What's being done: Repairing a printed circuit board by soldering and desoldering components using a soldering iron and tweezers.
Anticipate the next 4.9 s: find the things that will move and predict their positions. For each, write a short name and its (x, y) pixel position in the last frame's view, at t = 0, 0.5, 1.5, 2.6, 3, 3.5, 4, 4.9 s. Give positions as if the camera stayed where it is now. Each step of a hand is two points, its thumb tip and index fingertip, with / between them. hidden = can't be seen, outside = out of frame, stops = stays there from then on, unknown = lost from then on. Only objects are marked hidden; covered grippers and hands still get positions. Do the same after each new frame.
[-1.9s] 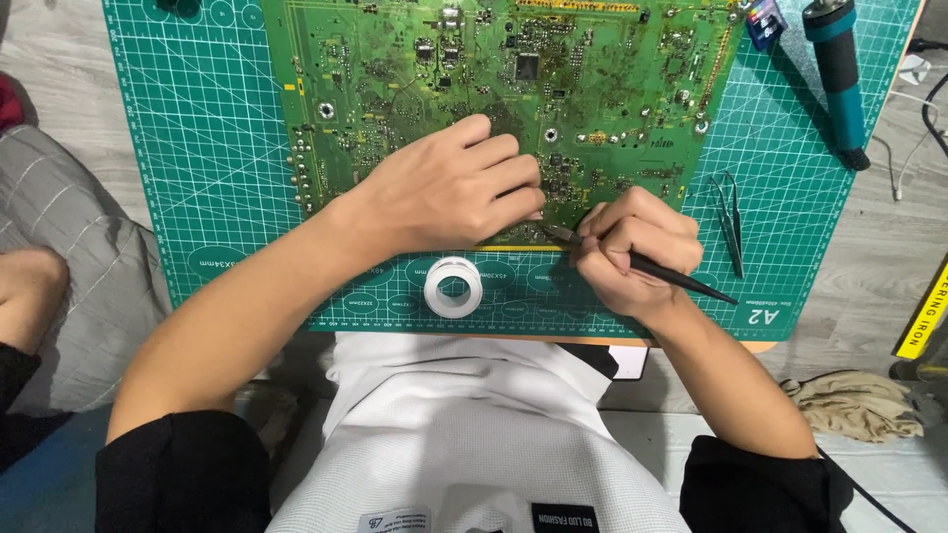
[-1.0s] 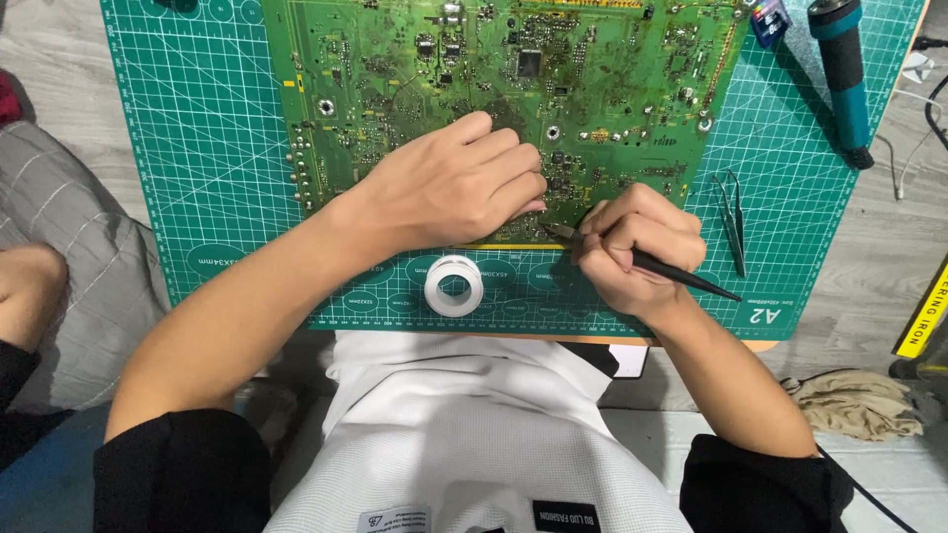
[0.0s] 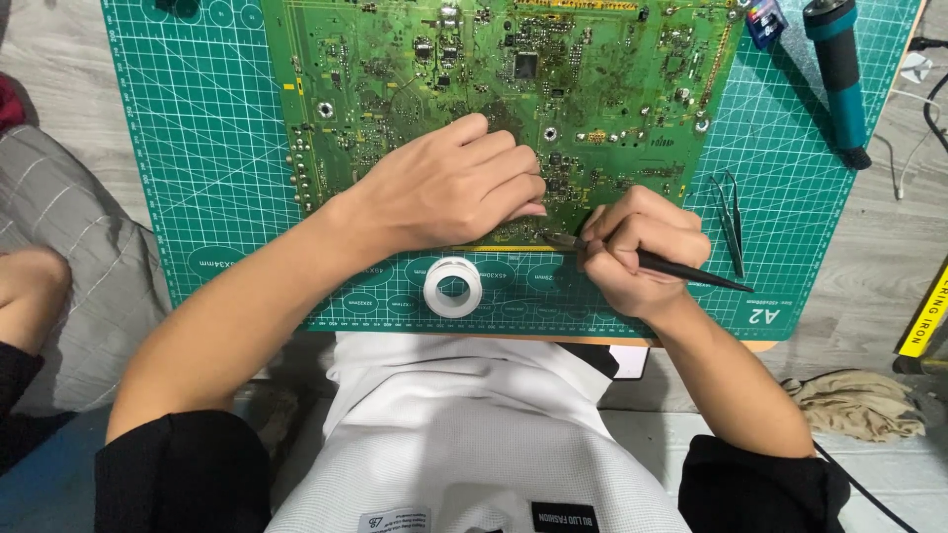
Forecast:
black craft knife: (649, 262) (642, 268) (725, 309) (682, 260) stops
teal and black soldering iron: (831, 34) (831, 34) (831, 34) (831, 34) (831, 34) (836, 32) (871, 36) (783, 254)
left hand: (552, 202)/(519, 186) (547, 195)/(519, 184) (543, 194)/(517, 184) (510, 166)/(524, 179) (495, 158)/(515, 182) (489, 158)/(523, 179) (498, 168)/(523, 181) (532, 192)/(533, 167)
right hand: (586, 236)/(626, 276) (575, 240)/(617, 280) (696, 289)/(705, 336) (831, 212)/(843, 201) (878, 112)/(781, 94) (898, 58)/(809, 59) (909, 70)/(866, 63) (797, 267)/(820, 241)

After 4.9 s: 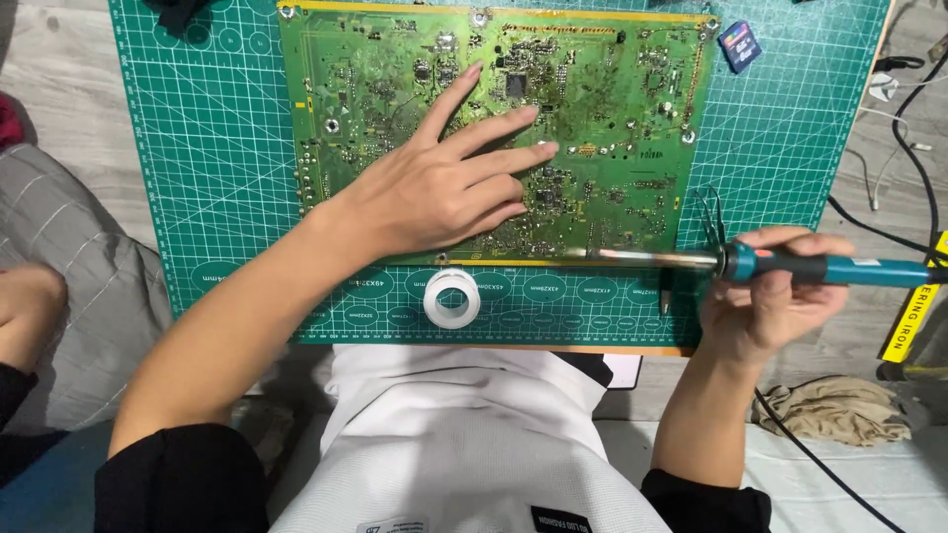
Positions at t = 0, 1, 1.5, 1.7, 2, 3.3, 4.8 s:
teal and black soldering iron: (763, 264) (723, 251) stops
right hand: (776, 275)/(797, 251) (731, 245)/(765, 237) (728, 244)/(762, 236) stops

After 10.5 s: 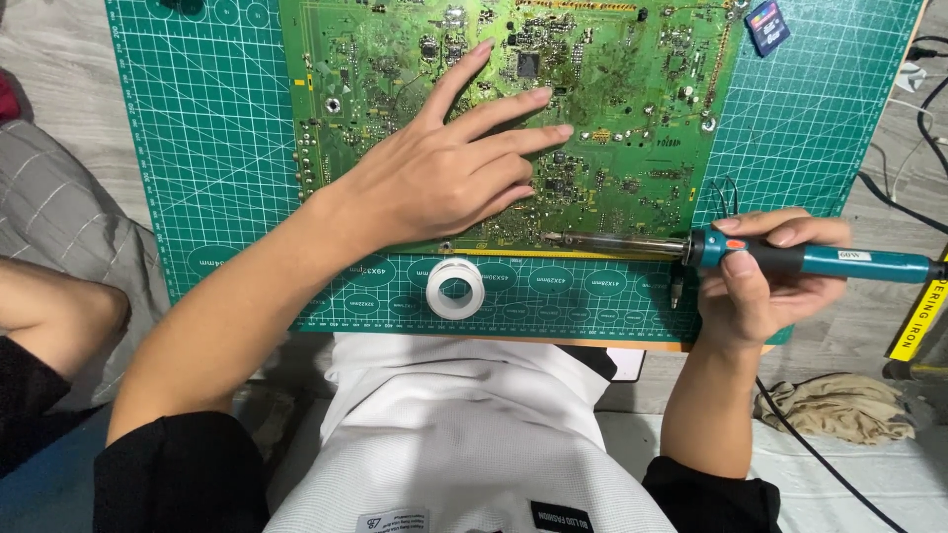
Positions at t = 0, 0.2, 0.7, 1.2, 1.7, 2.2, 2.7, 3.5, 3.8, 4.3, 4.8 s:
right hand: (736, 249)/(779, 244) (732, 251)/(780, 241) (727, 252)/(777, 237) (728, 254)/(779, 239) (734, 253)/(786, 242) (732, 255)/(785, 245) (738, 265)/(793, 254) (740, 264)/(795, 254) (734, 267)/(789, 257) (737, 264)/(792, 256) (745, 260)/(800, 253)

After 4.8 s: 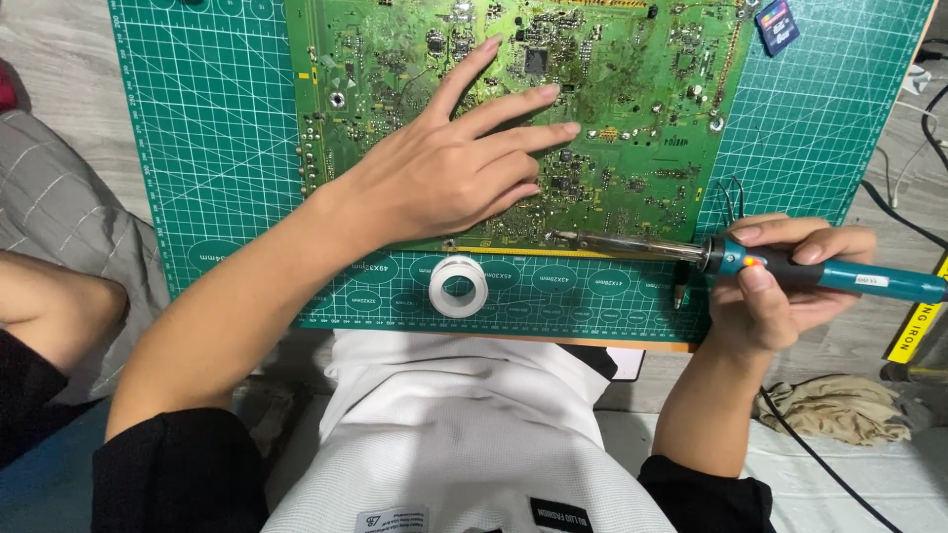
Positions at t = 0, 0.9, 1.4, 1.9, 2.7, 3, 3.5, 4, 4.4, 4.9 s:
teal and black soldering iron: (751, 261) (788, 251) (792, 247) (791, 246) (790, 247) (790, 247) (782, 252) stops
right hand: (752, 262)/(807, 255) (789, 257)/(835, 242) (793, 253)/(836, 238) (792, 251)/(834, 237) (792, 253)/(834, 238) (791, 253)/(833, 239) (783, 255)/(828, 242) stops

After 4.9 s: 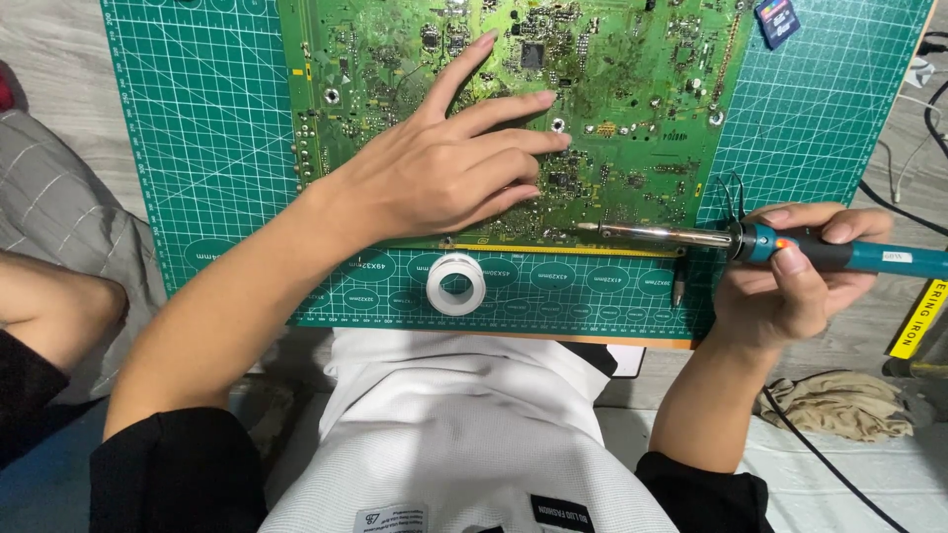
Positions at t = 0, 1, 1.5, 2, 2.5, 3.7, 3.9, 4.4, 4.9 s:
teal and black soldering iron: (781, 246) (777, 249) (771, 248) (782, 244) (784, 241) (783, 242) (783, 243) (786, 241) (919, 196)
left hand: (539, 188)/(533, 176) (538, 184)/(528, 171) (539, 184)/(529, 171) (538, 184)/(529, 171) (538, 187)/(528, 174) (538, 188)/(529, 175) (539, 188)/(530, 175) (540, 207)/(530, 180) (504, 188)/(509, 170)
right hand: (785, 251)/(831, 234) (780, 247)/(827, 235) (775, 247)/(822, 234) (786, 249)/(830, 235) (790, 247)/(830, 232) (788, 246)/(830, 231) (788, 246)/(831, 231) (791, 241)/(835, 227) (924, 190)/outside

